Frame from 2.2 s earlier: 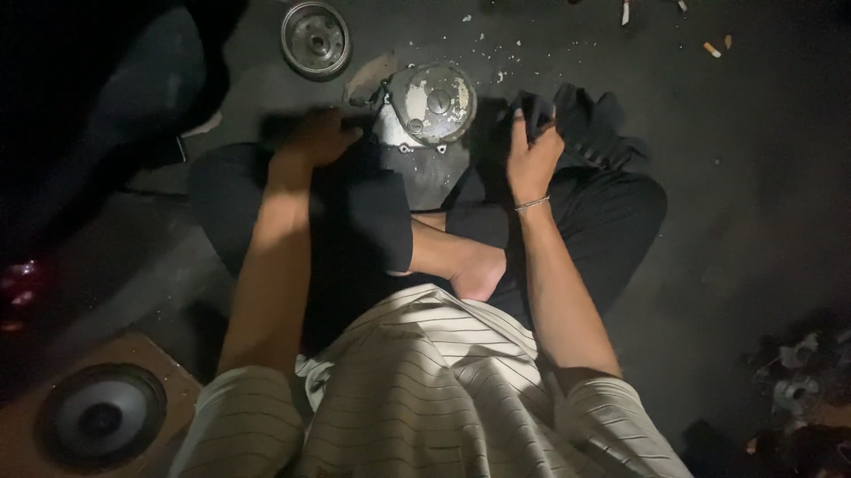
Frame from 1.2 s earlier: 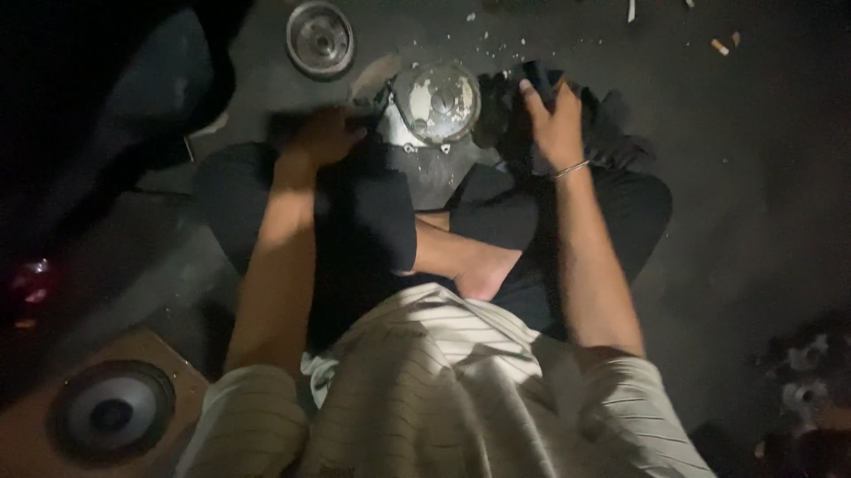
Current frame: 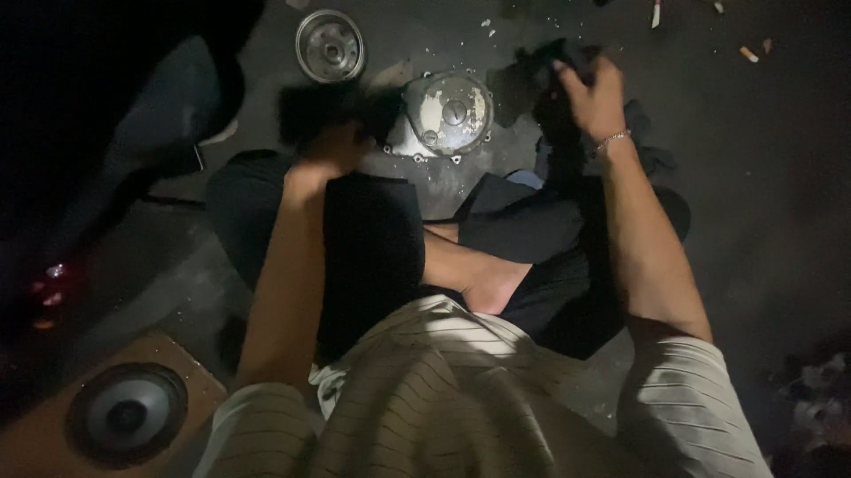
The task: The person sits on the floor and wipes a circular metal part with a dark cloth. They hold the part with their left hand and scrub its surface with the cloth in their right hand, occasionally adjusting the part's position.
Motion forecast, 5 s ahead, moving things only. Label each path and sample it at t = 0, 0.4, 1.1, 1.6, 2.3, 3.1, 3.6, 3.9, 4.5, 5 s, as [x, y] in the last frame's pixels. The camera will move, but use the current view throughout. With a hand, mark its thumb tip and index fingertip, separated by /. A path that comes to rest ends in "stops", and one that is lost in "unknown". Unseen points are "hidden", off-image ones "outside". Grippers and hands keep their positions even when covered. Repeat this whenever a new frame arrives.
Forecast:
round silver metal engine cover: [443, 116] [443, 116] [443, 116] [443, 116] [441, 117] [443, 111] [447, 113] [457, 112] stops
dark cloth wrapped around a brush: [566, 64] [609, 65] [541, 105] [548, 132] [563, 140] [577, 125] [576, 129] [589, 124] [599, 132] [594, 130]
left hand: [369, 140]/[366, 141] [373, 141]/[363, 140] [377, 140]/[368, 125] [368, 140]/[368, 128] [396, 140]/[391, 150] [391, 132]/[384, 146] [388, 133]/[388, 145] [407, 141]/[408, 146] [416, 142]/[410, 140] [406, 130]/[406, 140]
right hand: [566, 61]/[586, 47] [603, 75]/[616, 64] [531, 99]/[540, 103] [539, 131]/[540, 133] [567, 129]/[556, 142] [585, 119]/[578, 125] [585, 119]/[579, 127] [594, 128]/[584, 144] [601, 129]/[602, 127] [595, 131]/[587, 136]

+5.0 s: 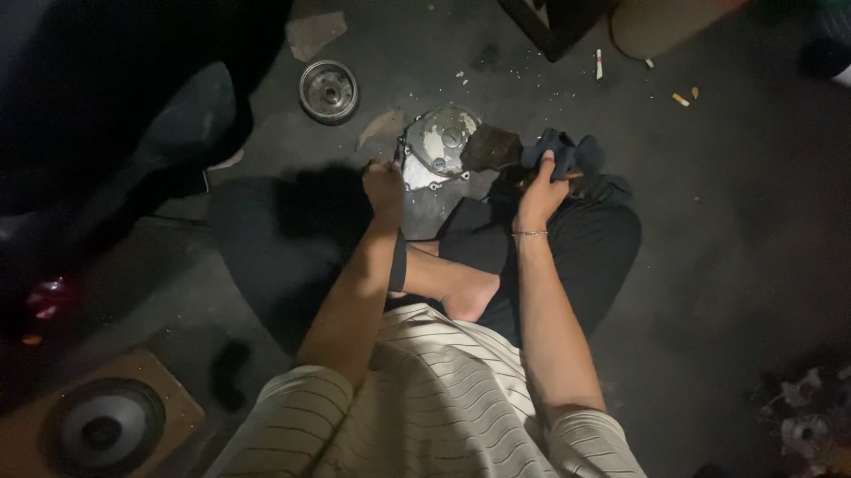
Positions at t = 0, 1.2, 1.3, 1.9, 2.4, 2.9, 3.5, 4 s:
round silver metal engine cover: [440, 145] [431, 139] [427, 139] stops
dark cloth wrapped around a brush: [548, 153] [532, 163] [527, 164] [518, 170] [520, 170] [524, 165] [520, 168] [524, 153]
left hand: [390, 162]/[391, 171] [367, 135]/[367, 130] [375, 134]/[374, 126] [388, 137]/[385, 126] [385, 136]/[378, 138] [399, 142]/[391, 144] [382, 148]/[380, 154] [375, 148]/[373, 159]
right hand: [548, 152]/[543, 159] [536, 162]/[526, 177] [530, 164]/[523, 177] [515, 169]/[511, 181] [524, 171]/[519, 181] [521, 168]/[521, 175] [518, 172]/[510, 188] [520, 150]/[516, 163]

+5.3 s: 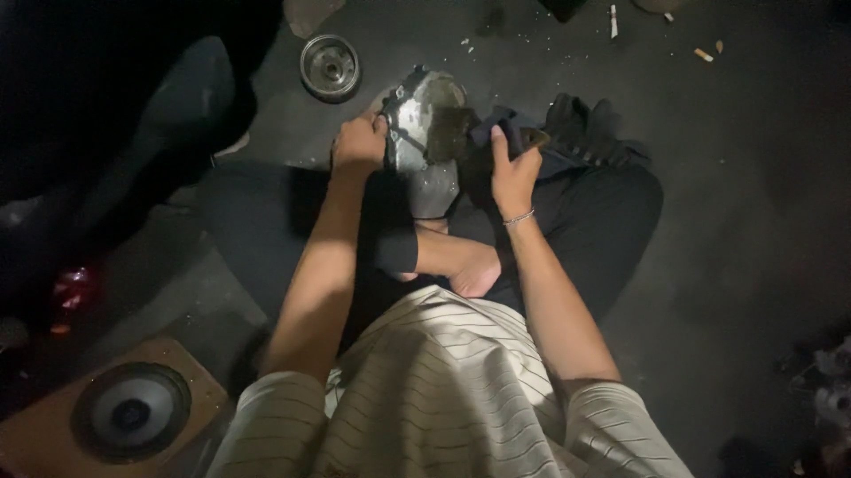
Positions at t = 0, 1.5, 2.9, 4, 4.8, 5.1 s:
dark cloth wrapped around a brush: [500, 133] [514, 131] [486, 128] [496, 122] [507, 119] [516, 118]

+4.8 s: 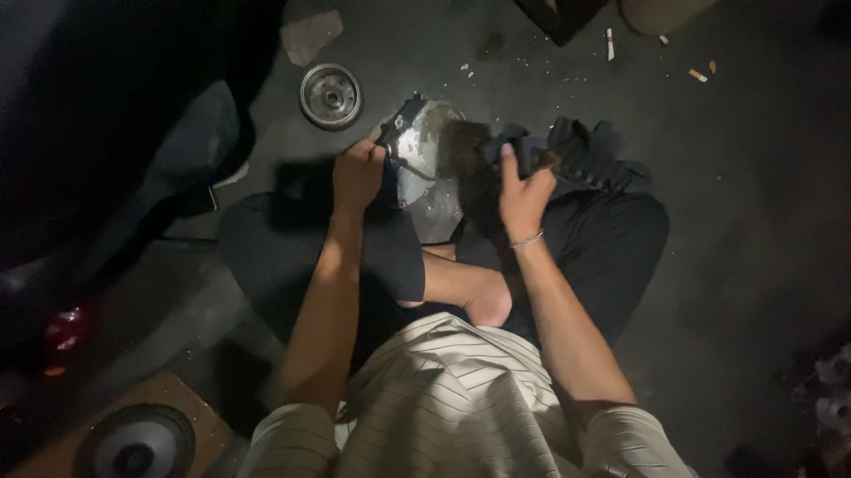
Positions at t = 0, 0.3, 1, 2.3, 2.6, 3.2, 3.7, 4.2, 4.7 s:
dark cloth wrapped around a brush: [512, 149] [520, 147] [512, 150] [496, 144] [500, 145] [508, 136] [516, 126] [506, 115] [514, 138]
left hand: [375, 154]/[373, 164] [376, 151]/[375, 161] [378, 151]/[375, 164] [383, 140]/[377, 154] [379, 141]/[378, 160] [381, 142]/[379, 146] [381, 140]/[377, 155] [377, 136]/[380, 154] [377, 133]/[378, 145]
right hand: [507, 152]/[507, 162] [512, 153]/[515, 159] [504, 153]/[511, 159] [497, 145]/[500, 149] [507, 150]/[501, 171] [508, 144]/[506, 160] [509, 119]/[512, 128] [500, 114]/[514, 129] [507, 137]/[510, 156]

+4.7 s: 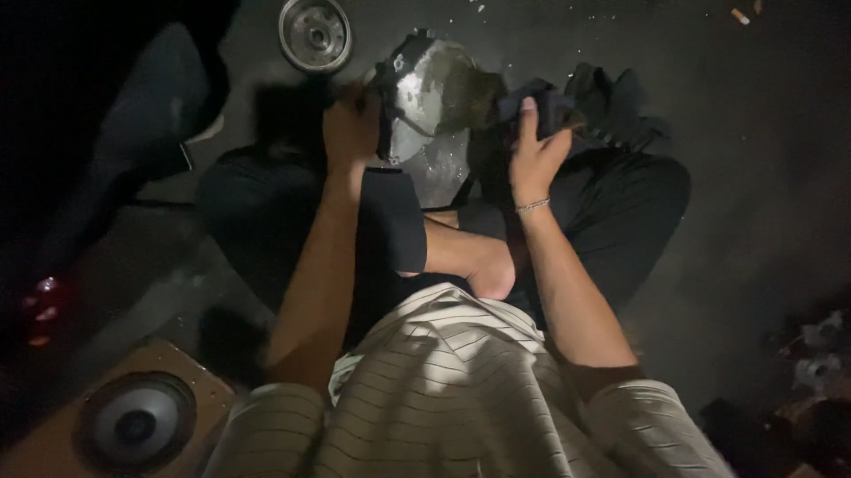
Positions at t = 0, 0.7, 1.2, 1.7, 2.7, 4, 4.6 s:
dark cloth wrapped around a brush: [532, 108] [536, 125] [543, 126] [504, 137] [535, 121] [558, 106] [515, 85]
right hand: [525, 107]/[526, 129] [524, 130]/[524, 135] [543, 128]/[545, 135] [508, 137]/[514, 141] [527, 127]/[527, 135] [546, 107]/[540, 117] [511, 92]/[509, 91]

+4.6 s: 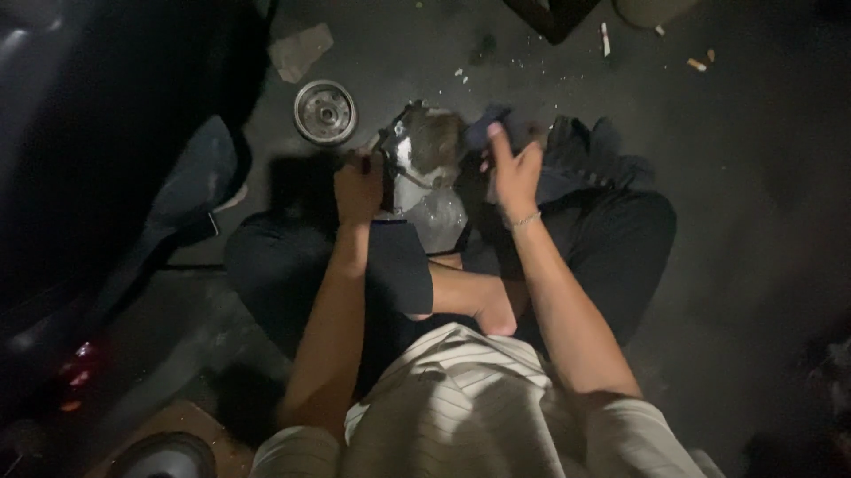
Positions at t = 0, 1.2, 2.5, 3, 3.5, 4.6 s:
dark cloth wrapped around a brush: [499, 131] [536, 160] [473, 179] [511, 171] [502, 165] [519, 159]
left hand: [377, 151]/[374, 158] [369, 152]/[371, 165] [375, 155]/[374, 157] [374, 160]/[374, 168] [370, 156]/[368, 175] [369, 163]/[363, 183]
right hand: [495, 138]/[494, 137] [532, 159]/[526, 171] [474, 187]/[482, 184] [499, 172]/[508, 165] [502, 155]/[508, 173] [508, 160]/[515, 177]

